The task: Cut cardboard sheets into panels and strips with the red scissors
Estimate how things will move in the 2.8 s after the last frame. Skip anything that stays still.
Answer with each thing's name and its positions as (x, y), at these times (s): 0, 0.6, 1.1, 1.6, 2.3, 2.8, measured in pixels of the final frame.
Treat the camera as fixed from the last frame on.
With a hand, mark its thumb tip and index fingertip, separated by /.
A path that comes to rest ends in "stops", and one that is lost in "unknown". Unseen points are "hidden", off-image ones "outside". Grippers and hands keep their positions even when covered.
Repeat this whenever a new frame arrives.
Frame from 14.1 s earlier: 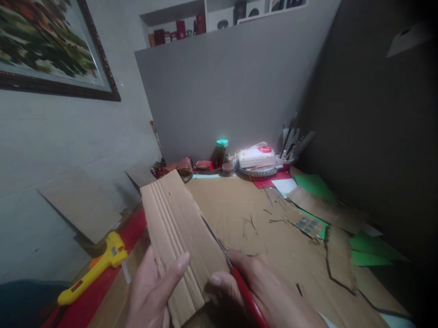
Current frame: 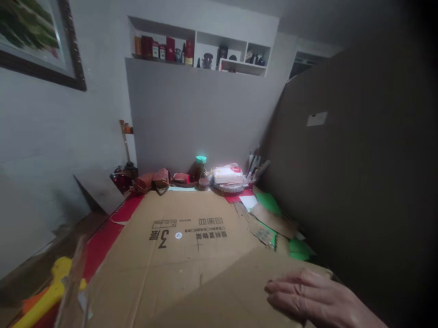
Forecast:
narrow creased cardboard strip: hidden hidden (178, 283) (154, 289) (183, 304) (209, 292)
wide plain cardboard panel: (240, 296) (290, 287) (252, 260) (251, 273) (266, 306) (265, 307)
right hand: outside/(271, 302) outside/(383, 284) (283, 238)/(270, 229) (257, 225)/(254, 233) (248, 236)/(263, 245) (244, 237)/(257, 240)

